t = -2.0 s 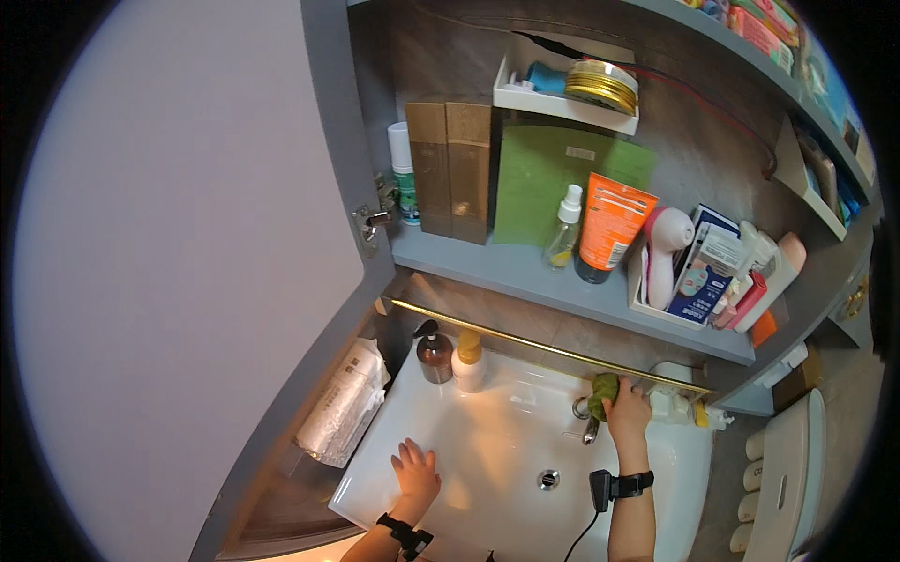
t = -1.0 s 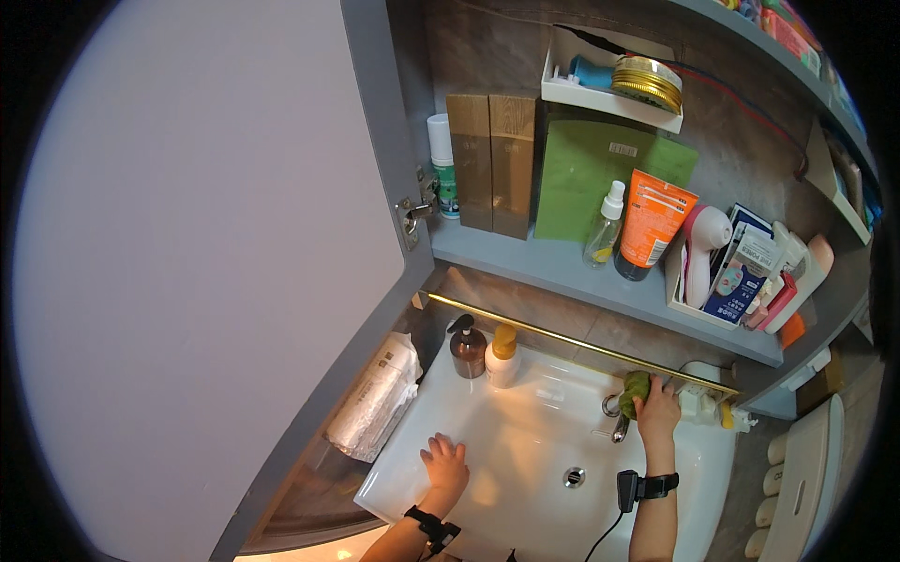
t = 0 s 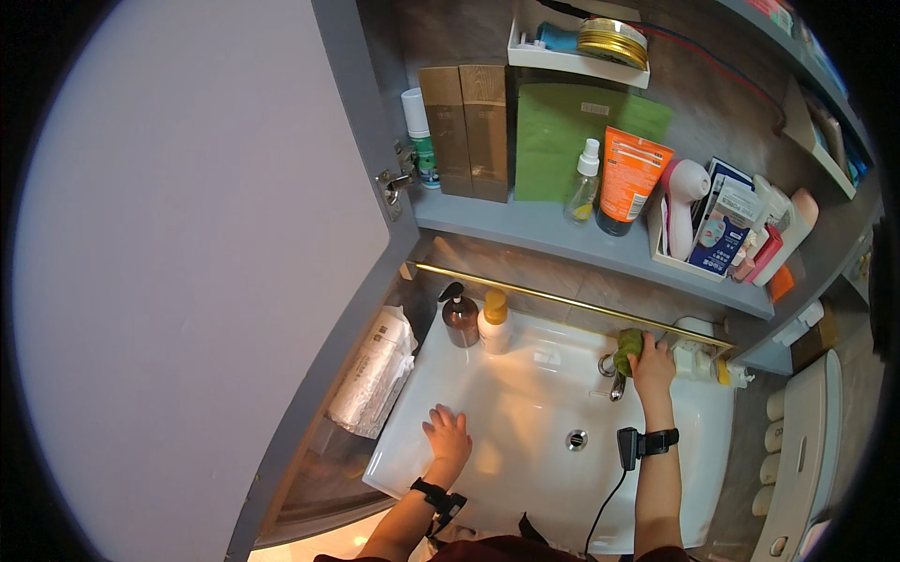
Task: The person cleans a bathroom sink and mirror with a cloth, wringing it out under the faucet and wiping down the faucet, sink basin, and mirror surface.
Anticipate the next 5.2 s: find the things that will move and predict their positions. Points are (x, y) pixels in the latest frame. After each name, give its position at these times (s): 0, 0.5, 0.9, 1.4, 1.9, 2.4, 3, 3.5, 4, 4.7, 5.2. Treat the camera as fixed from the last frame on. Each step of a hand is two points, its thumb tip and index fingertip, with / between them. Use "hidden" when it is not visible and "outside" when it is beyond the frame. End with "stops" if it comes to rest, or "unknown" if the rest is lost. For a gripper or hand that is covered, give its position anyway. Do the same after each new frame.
green cleaning cloth: (627, 350) (627, 349) (626, 349) (626, 349) (625, 354) (627, 347) (632, 348) (635, 352) (648, 403) (612, 368) (630, 337)
right hand: (633, 358)/(647, 335) (630, 358)/(647, 335) (630, 358)/(647, 335) (630, 358)/(646, 335) (632, 357)/(648, 334) (634, 359)/(648, 337) (639, 364)/(649, 344) (642, 372)/(652, 350) (647, 418)/(661, 402) (609, 372)/(631, 371) (628, 363)/(636, 336)

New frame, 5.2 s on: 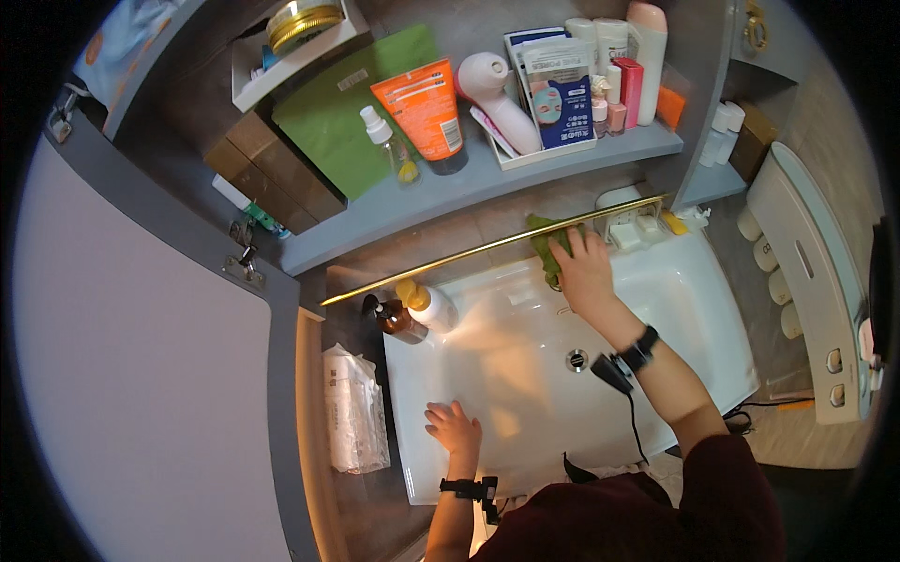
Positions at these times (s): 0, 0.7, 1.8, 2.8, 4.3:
green cleaning cloth: (550, 247) (592, 326) (591, 439) (630, 491) (327, 223)
mirrored cabinet door: (141, 358) (141, 358) (141, 358) (355, 203) (419, 134)
left hand: (471, 422)/(451, 408) (467, 425)/(449, 406) outside outside (467, 462)/(443, 440)
right hand: (564, 271)/(554, 243) (601, 340)/(605, 310) (603, 442)/(589, 423) (641, 499)/(637, 477) (341, 272)/(320, 241)

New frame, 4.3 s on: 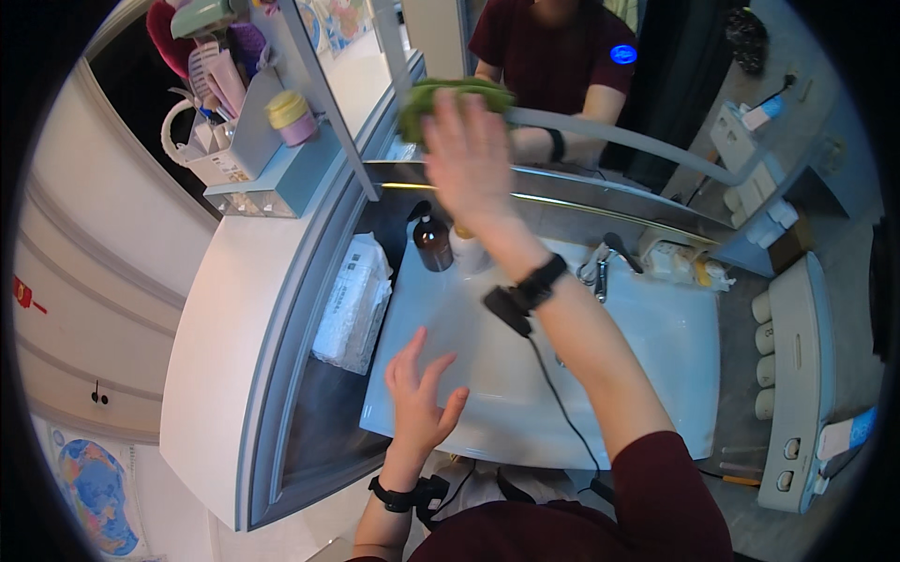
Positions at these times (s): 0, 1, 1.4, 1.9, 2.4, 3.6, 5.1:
green cleaning cloth: (453, 108) (396, 52) (584, 86) (663, 41) (383, 117) (507, 490) (167, 527)
left hand: (468, 387)/(450, 358) (440, 356)/(431, 333) (451, 353)/(441, 329) (452, 364)/(443, 342) (440, 368)/(432, 346) (382, 547)/(380, 541) (176, 538)/(170, 530)
right hand: (439, 156)/(438, 119) (390, 97)/(371, 57) (581, 134)/(582, 94) (638, 71)/(657, 45) (401, 149)/(374, 124) (519, 486)/(508, 472) (179, 516)/(173, 510)

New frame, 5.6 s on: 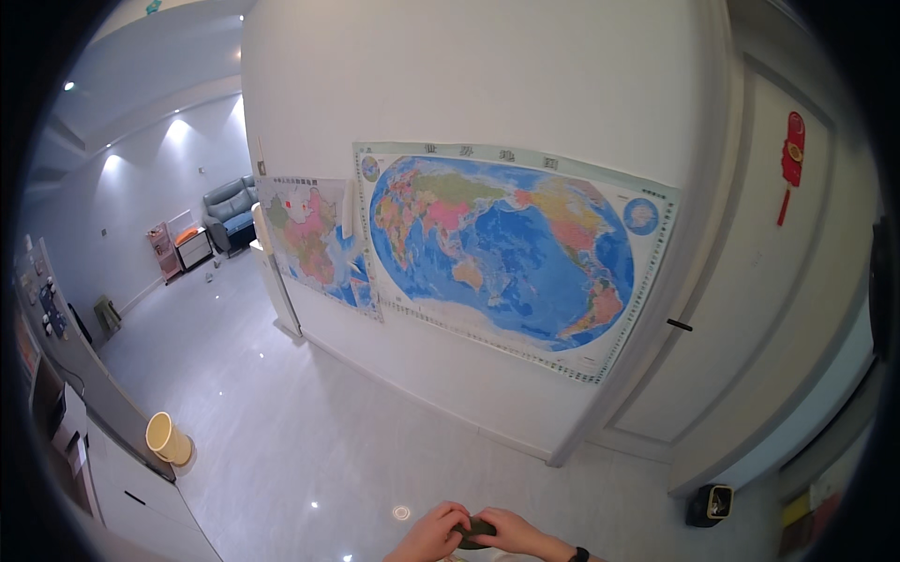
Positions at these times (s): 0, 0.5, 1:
green cleaning cloth: (475, 532) (340, 409) (233, 360)
left hand: (461, 530)/(468, 521) (330, 412)/(326, 399) (232, 366)/(228, 359)
right hand: (475, 540)/(474, 523) (347, 418)/(349, 404) (244, 356)/(244, 353)

